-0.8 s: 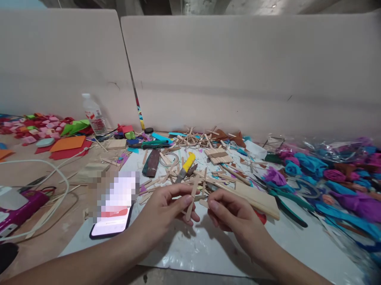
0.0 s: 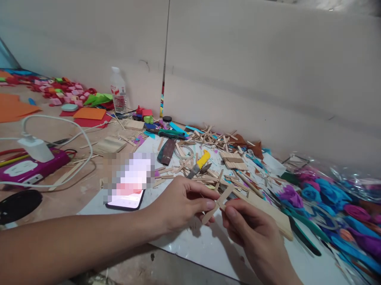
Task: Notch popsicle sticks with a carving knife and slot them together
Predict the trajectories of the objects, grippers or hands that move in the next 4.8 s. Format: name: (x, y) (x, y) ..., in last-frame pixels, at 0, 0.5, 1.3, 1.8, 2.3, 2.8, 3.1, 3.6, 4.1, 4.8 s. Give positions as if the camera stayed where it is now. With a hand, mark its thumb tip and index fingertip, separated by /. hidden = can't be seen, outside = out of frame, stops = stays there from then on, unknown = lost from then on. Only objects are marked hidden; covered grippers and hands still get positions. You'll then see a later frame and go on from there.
notched popsicle stick: (218, 203) (220, 209) (220, 213) (218, 270) (192, 276) (189, 272) (187, 270) (189, 269) (187, 273) (186, 276)
thin popsicle stick: (222, 207) (226, 211) (228, 214) (230, 236) (253, 234) (272, 233) (271, 230) (260, 232) (250, 235) (250, 235)
carving knife with olive wooden handle: hidden hidden hidden (201, 194) (201, 194) (201, 194) (201, 194) (194, 192) (237, 242) (218, 264)
left hand: (238, 213)/(239, 208) (236, 218)/(242, 216) (235, 220)/(241, 219) (215, 273)/(224, 274) (187, 283)/outside unknown
right hand: (237, 210)/(232, 222) (239, 214)/(234, 223) (240, 216)/(235, 227) (253, 244)/(247, 244) (266, 231)/(255, 218) (267, 223)/(263, 218) (260, 219)/(257, 215) (214, 204)/(207, 203) (254, 263)/(240, 241) outside/(216, 270)

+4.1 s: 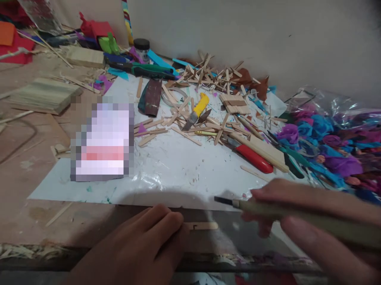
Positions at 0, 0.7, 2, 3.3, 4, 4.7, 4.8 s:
carving knife with olive wooden handle: (304, 220) (247, 233) hidden (226, 237) (233, 258) (231, 246) (230, 246)
left hand: (196, 242)/(193, 246) (185, 244)/(194, 247) (189, 241)/(188, 260) (184, 229)/(191, 261) (180, 244)/(196, 251) (181, 239)/(193, 256) (182, 240)/(191, 258)
right hand: (279, 212)/(262, 192) (230, 231)/(228, 218) unknown

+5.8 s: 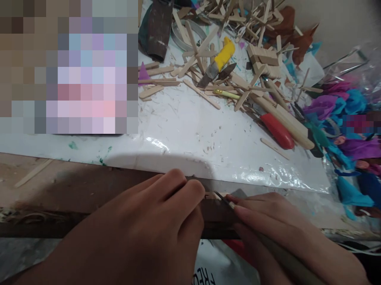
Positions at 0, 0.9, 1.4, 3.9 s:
carving knife with olive wooden handle: (273, 249) (251, 241) (269, 244) (268, 243)
left hand: (194, 206)/(200, 236) (200, 201)/(211, 218) (198, 197)/(201, 230) (197, 201)/(200, 229)
right hand: (253, 226)/(239, 216) (246, 239)/(229, 230) (248, 236)/(239, 224) (244, 230)/(235, 218)

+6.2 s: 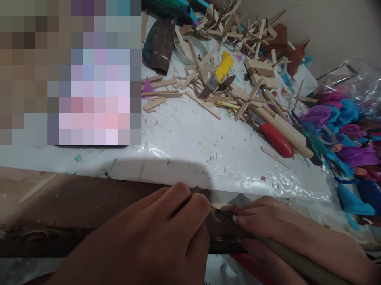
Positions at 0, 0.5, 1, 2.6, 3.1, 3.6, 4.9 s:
carving knife with olive wooden handle: hidden hidden (290, 246) hidden (309, 208) (298, 225) (302, 211)
left hand: (205, 216)/(205, 243) (204, 216)/(203, 249) (206, 214)/(208, 248) (198, 225)/(207, 251) (200, 227)/(213, 240) (200, 221)/(209, 246) (201, 235)/(212, 235)

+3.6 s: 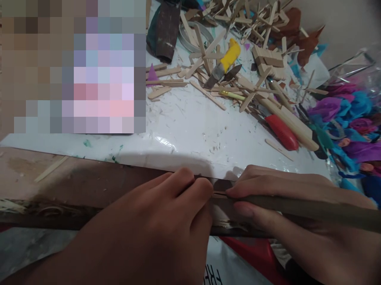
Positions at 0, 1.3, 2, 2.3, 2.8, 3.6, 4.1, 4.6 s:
carving knife with olive wooden handle: (301, 208) (306, 195) (313, 217) (336, 243) (322, 247) (310, 241) (310, 243) (303, 243)
left hand: (205, 204)/(212, 228) (204, 218)/(215, 219) (216, 215)/(227, 209) (206, 212)/(218, 204) (207, 213)/(213, 215) (215, 208)/(210, 217) (206, 208)/(211, 218) (209, 211)/(212, 218)
right hand: (245, 205)/(244, 212) (242, 207)/(242, 203) (256, 211)/(257, 202) (266, 218)/(271, 204) (272, 229)/(275, 220) (265, 224)/(258, 213) (267, 224)/(256, 216) (264, 227)/(252, 220)

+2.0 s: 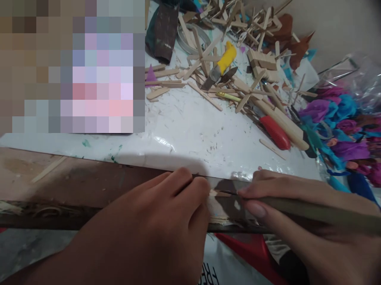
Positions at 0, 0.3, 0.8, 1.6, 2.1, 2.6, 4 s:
carving knife with olive wooden handle: (304, 211) (324, 236) (312, 239) (302, 235) (302, 236) (295, 237) (272, 239)
left hand: (214, 213)/(224, 207) (204, 210)/(216, 202) (206, 210)/(211, 213) (213, 206)/(208, 215) (204, 206)/(209, 216) (207, 208)/(210, 215) (203, 204)/(206, 220)
right hand: (252, 208)/(253, 199) (261, 214)/(265, 201) (266, 225)/(270, 216) (260, 220)/(254, 210) (262, 220)/(252, 213) (260, 223)/(248, 217) (245, 227)/(231, 217)

